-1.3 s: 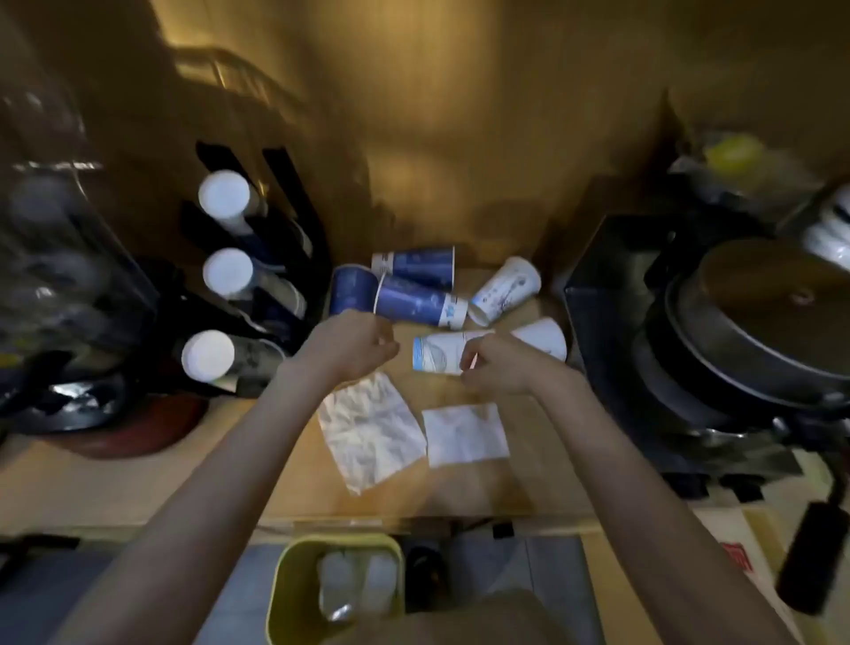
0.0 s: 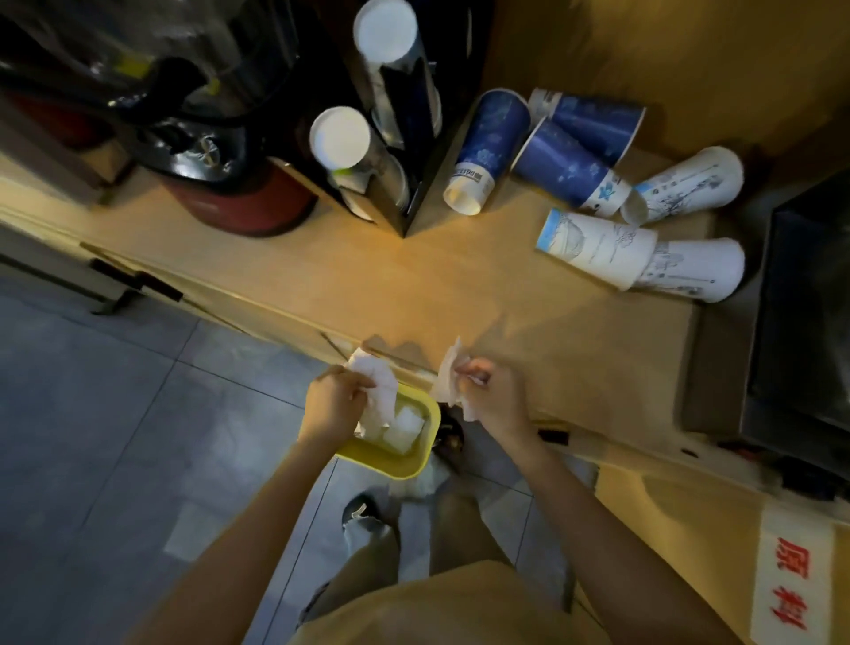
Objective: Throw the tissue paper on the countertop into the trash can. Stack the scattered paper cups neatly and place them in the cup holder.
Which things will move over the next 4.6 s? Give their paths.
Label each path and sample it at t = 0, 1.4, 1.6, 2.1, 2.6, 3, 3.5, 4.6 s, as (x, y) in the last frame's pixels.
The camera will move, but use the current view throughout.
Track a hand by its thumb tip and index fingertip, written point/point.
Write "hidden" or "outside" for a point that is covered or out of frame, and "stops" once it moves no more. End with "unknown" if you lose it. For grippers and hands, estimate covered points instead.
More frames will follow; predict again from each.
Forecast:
large crumpled white tissue: (375, 386) (370, 410) (372, 414) (372, 414) (372, 414) (372, 414) hidden hidden
small flat white tissue: (450, 375) (400, 420) (402, 426) (402, 426) (402, 426) (402, 426) hidden hidden
white paper cup with blue base: (598, 247) (598, 247) (598, 247) (598, 247) (598, 247) (598, 247) (611, 246) (664, 77)
white printed paper cup: (693, 269) (693, 269) (693, 269) (693, 269) (693, 269) (693, 269) (685, 266) (623, 227)
left hand: (355, 389)/(368, 382) (363, 425)/(362, 416) (359, 428)/(357, 428) (346, 380)/(339, 393) (477, 250)/(470, 255) (622, 210)/(625, 150) (595, 271)/(624, 199) (675, 149)/(639, 58)
right hand: (461, 380)/(454, 380) (393, 435)/(395, 434) (389, 428)/(390, 422) (377, 387)/(381, 398) (515, 255)/(517, 252) (693, 234)/(713, 223) (696, 258)/(686, 286) (596, 241)/(656, 210)

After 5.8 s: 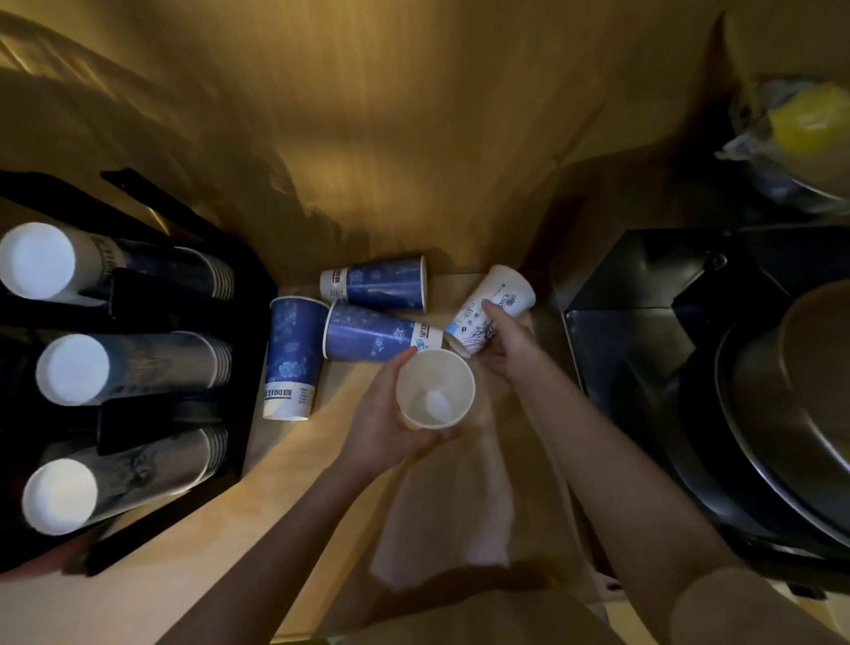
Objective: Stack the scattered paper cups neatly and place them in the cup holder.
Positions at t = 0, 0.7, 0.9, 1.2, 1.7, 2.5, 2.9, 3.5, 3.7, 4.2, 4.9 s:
white paper cup with blue base: (434, 391) (435, 396) (432, 405) (435, 396) (485, 375) (520, 378) (530, 368) stops
white printed paper cup: (433, 410) (435, 412) (432, 416) (435, 411) (479, 398) (513, 392) (519, 379) stops
white paper cup with ink drawing: (489, 310) (454, 296) (437, 353) (436, 382) (488, 359) (526, 367) (535, 364) stops
blue paper cup: (294, 358) (294, 358) (294, 358) (294, 358) (294, 358) (294, 358) (286, 334) (302, 354) (311, 345) (355, 380) (351, 391)
blue paper cup: (380, 335) (380, 335) (380, 335) (380, 335) (380, 335) (380, 335) (373, 335) (386, 350) (388, 345) (412, 349) (339, 326)
left hand: (457, 431)/(414, 343) (457, 433)/(421, 352) (459, 433)/(422, 355) (459, 428)/(416, 354) (507, 408)/(465, 324) (474, 399)/(470, 350) (338, 339)/(319, 298) (318, 366)/(262, 338) (325, 372)/(276, 329) (374, 421)/(322, 377) (374, 421)/(323, 364)
right hand: (476, 308)/(479, 323) (451, 317)/(463, 298) (429, 398)/(463, 343) (432, 424)/(470, 345) (502, 361)/(512, 335) (522, 315)/(528, 313) (389, 313)/(399, 269) (361, 371)/(375, 316) (366, 367)/(391, 318) (373, 346)/(411, 322) (312, 371)/(344, 293)

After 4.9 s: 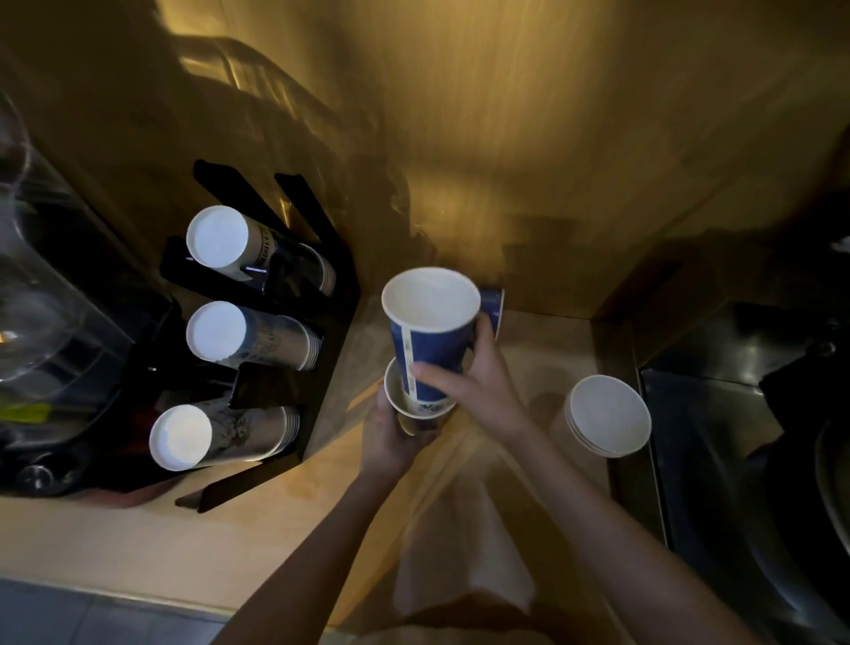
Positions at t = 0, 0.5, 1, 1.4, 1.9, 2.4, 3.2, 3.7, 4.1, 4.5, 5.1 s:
blue paper cup: (416, 402) (418, 403) (418, 407) (418, 408) (420, 398) (418, 401) (418, 389) (320, 334) (159, 177) (138, 160) (194, 164)
blue paper cup: (429, 339) (422, 380) (421, 387) (421, 388) (423, 380) (419, 387) (427, 378) (322, 412) (65, 300) hidden hidden
blue paper cup: (489, 310) (489, 310) (489, 310) (458, 307) (485, 239) (446, 346) (431, 366) (311, 476) outside hidden hidden
left hand: (439, 435)/(401, 371) (439, 428)/(399, 375) (434, 435)/(400, 388) (437, 431)/(399, 386) (437, 432)/(400, 380) (440, 432)/(401, 370) (432, 426)/(397, 353) (272, 336)/(286, 254) outside (15, 107)/outside (107, 116)/(12, 21)
right hand: (411, 373)/(449, 310) (410, 413)/(437, 339) (477, 303)/(476, 335) (494, 289)/(484, 316) (540, 212)/(527, 231) (435, 383)/(474, 289) (470, 329)/(455, 356) (326, 383)/(306, 359) (124, 330)/(195, 161) (132, 262)/(144, 127) (178, 251)/(220, 143)

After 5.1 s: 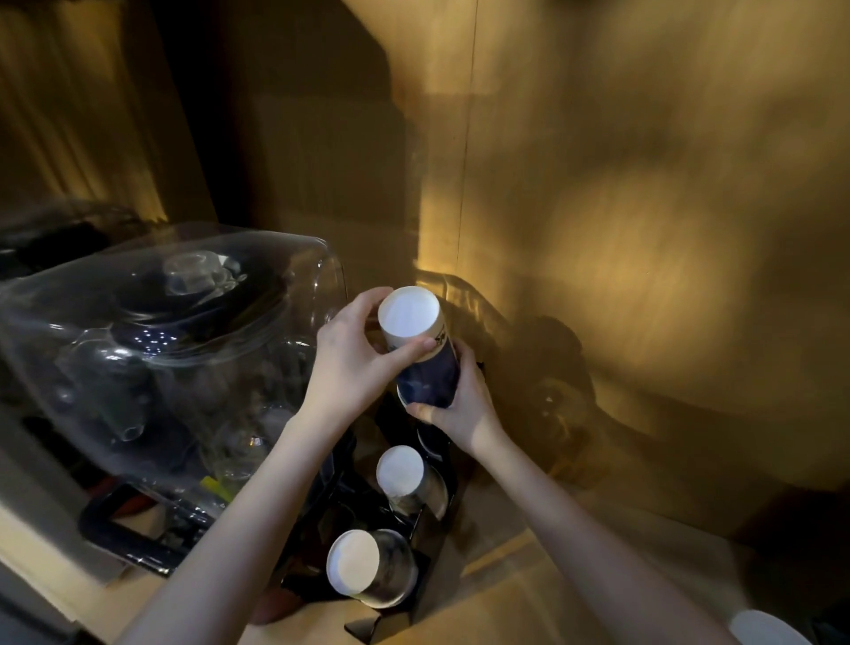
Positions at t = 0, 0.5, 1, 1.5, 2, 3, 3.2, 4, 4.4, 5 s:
white paper cup with blue base: hidden hidden hidden hidden outside (531, 523) (454, 528) hidden hidden hidden
white printed paper cup: outside outside outside outside outside (514, 473) (461, 481) (328, 543) (316, 569) (351, 560)
white paper cup with ink drawing: (768, 630) (768, 630) (768, 630) outside outside (534, 542) (451, 544) hidden hidden hidden
blue paper cup: (421, 348) (433, 389) stops
left hand: (433, 339)/(399, 289) (447, 406)/(421, 364) (450, 404)/(420, 347) (662, 565)/(650, 500) outside (532, 528)/(510, 480) (468, 558)/(434, 463) (321, 622)/(311, 513) (313, 625)/(308, 508) (358, 594)/(347, 508)
right hand: (403, 407)/(444, 339) (433, 415)/(453, 366) (457, 407)/(463, 362) (707, 570)/(724, 518) outside (595, 529)/(582, 506) (467, 552)/(494, 479) (279, 622)/(339, 518) (314, 607)/(369, 516) (366, 567)/(373, 545)

